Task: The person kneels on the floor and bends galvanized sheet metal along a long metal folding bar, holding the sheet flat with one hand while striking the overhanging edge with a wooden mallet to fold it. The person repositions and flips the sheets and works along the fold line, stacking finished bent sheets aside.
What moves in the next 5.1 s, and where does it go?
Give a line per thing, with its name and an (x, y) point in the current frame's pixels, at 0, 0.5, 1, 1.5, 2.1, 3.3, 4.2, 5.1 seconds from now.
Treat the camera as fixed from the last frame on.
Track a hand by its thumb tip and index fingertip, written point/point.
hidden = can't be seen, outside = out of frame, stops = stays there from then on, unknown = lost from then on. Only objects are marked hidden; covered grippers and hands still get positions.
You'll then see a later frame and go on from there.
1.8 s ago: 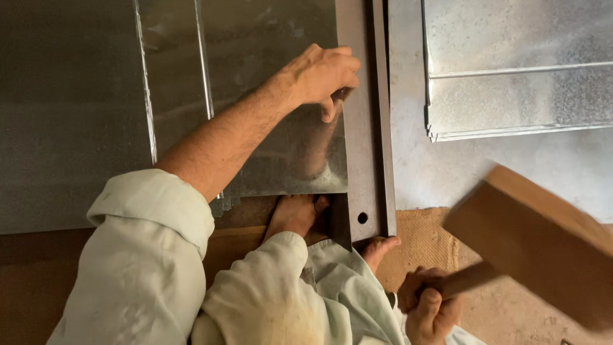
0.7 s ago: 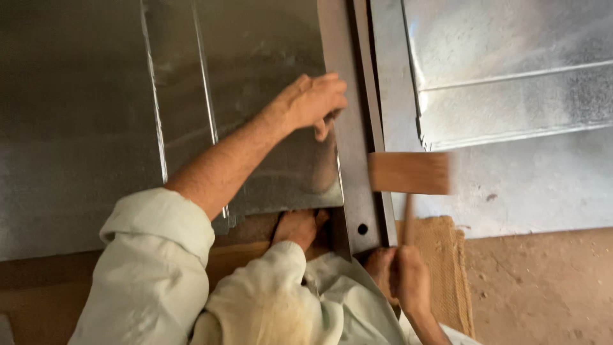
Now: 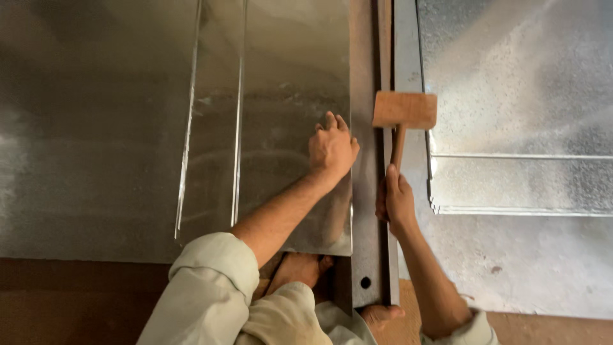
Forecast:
wooden mallet: (404, 113) (382, 85) (507, 73) (425, 43) (483, 99) (429, 98) (422, 225) (440, 137)
left hand: (354, 141)/(336, 115) (350, 142)/(338, 117) (349, 141)/(338, 118) (351, 143)/(340, 119) (353, 142)/(340, 117) (345, 196)/(338, 126) stops
right hand: (393, 168)/(388, 188) (382, 141)/(379, 162) (415, 153)/(405, 162) (399, 136)/(401, 149) (414, 152)/(393, 174) (404, 183)/(403, 193) (408, 278)/(401, 291) (415, 210)/(401, 218)

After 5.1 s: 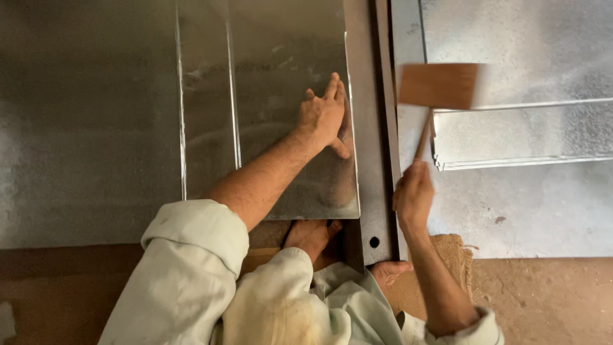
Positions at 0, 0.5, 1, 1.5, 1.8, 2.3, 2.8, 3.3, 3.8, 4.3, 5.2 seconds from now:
wooden mallet: (438, 89) (385, 66) (388, 81) (406, 117) (411, 143) (396, 148) (403, 143) (470, 191) (483, 212) (382, 99) outside
left hand: (341, 162)/(335, 80) (343, 153)/(337, 76) (341, 127)/(339, 77) (342, 118)/(342, 77) (346, 141)/(356, 87) (345, 157)/(354, 105) (347, 157)/(355, 106) (349, 156)/(354, 107) (342, 155)/(350, 106) (350, 108)/(322, 54) (325, 25)/outside
right hand: (415, 167)/(402, 177) (420, 123)/(400, 147) (415, 137)/(399, 163) (418, 176)/(400, 200) (417, 198)/(402, 221) (415, 208)/(398, 231) (423, 209)/(405, 233) (409, 246)/(397, 263) (411, 258)/(395, 272) (377, 167)/(386, 180) outside/(386, 7)

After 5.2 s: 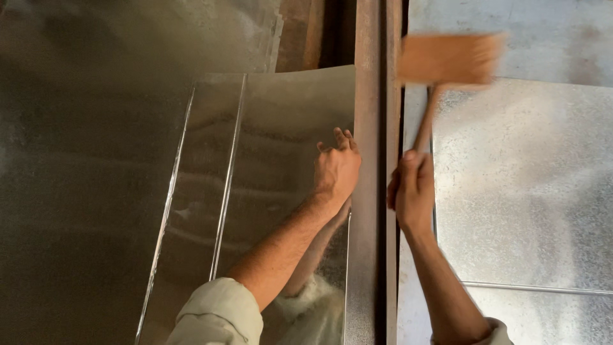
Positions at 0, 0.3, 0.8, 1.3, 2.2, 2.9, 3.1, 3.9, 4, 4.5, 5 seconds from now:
wooden mallet: (448, 62) (401, 50) (396, 61) (455, 78) (417, 192) (412, 121) (489, 109) (503, 232) (425, 212) (471, 196) (475, 160)
left hand: (340, 157)/(342, 130) (343, 155)/(344, 129) (350, 150)/(344, 128) (341, 133)/(336, 118) (350, 137)/(347, 122) (354, 139)/(350, 121) (354, 137)/(349, 120) (354, 141)/(360, 121) (355, 142)/(361, 120) (358, 138)/(364, 119) (355, 138)/(358, 118)
right hand: (411, 155)/(404, 169) (400, 128)/(405, 141) (399, 119)/(393, 135) (403, 176)/(407, 187) (408, 271)/(405, 279) (412, 192)/(401, 207) (416, 173)/(407, 186) (433, 285)/(414, 308) (426, 281)/(408, 306) (426, 253)/(412, 280) (421, 211)/(407, 236)

